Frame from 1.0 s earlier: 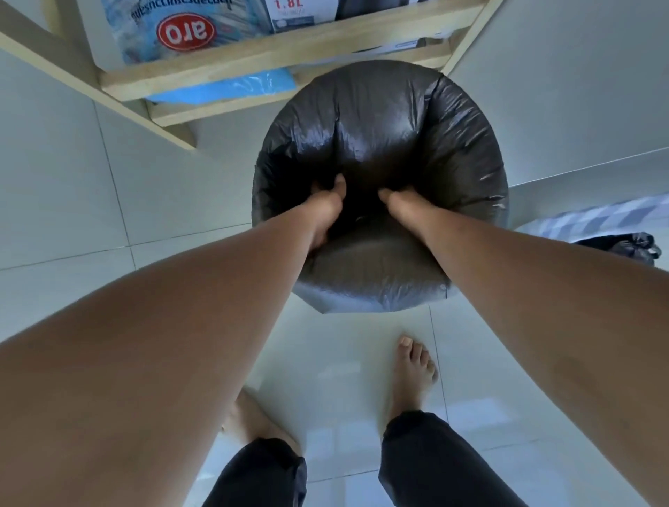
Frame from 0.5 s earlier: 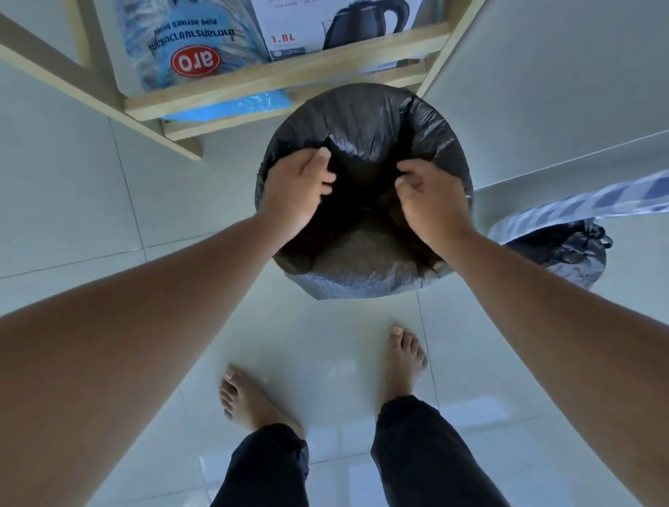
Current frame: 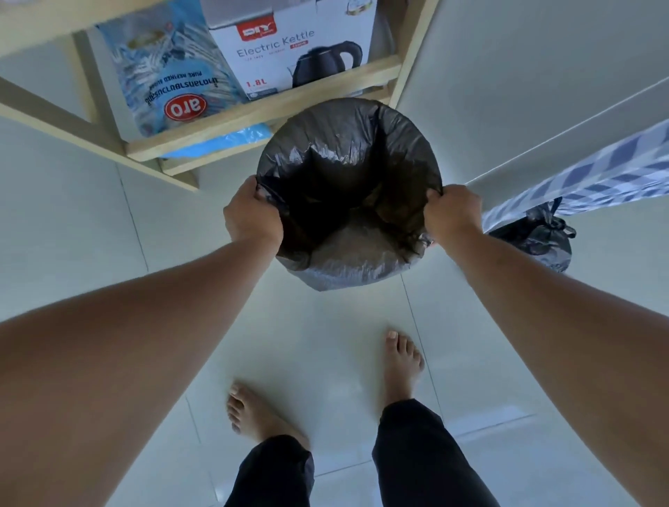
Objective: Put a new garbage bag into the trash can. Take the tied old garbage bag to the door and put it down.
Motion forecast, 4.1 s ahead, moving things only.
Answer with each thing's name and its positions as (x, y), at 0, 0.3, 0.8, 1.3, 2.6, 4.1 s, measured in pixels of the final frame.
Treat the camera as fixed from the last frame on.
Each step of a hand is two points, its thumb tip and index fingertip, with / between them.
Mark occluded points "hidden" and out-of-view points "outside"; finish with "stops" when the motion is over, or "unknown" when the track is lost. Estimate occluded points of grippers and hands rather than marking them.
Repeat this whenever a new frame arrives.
open black garbage bag liner: (348, 193) (361, 171) (361, 171) (361, 171) hidden hidden
tied black garbage bag: (539, 238) (539, 238) (539, 238) (549, 276) hidden outside
left hand: (251, 194)/(263, 188) (316, 170)/(321, 155) (501, 267)/(495, 257) (551, 262)/(535, 260) unknown
right hand: (437, 188)/(439, 203) (470, 215)/(466, 219) (574, 292)/(590, 263) (580, 284)/(566, 291) unknown

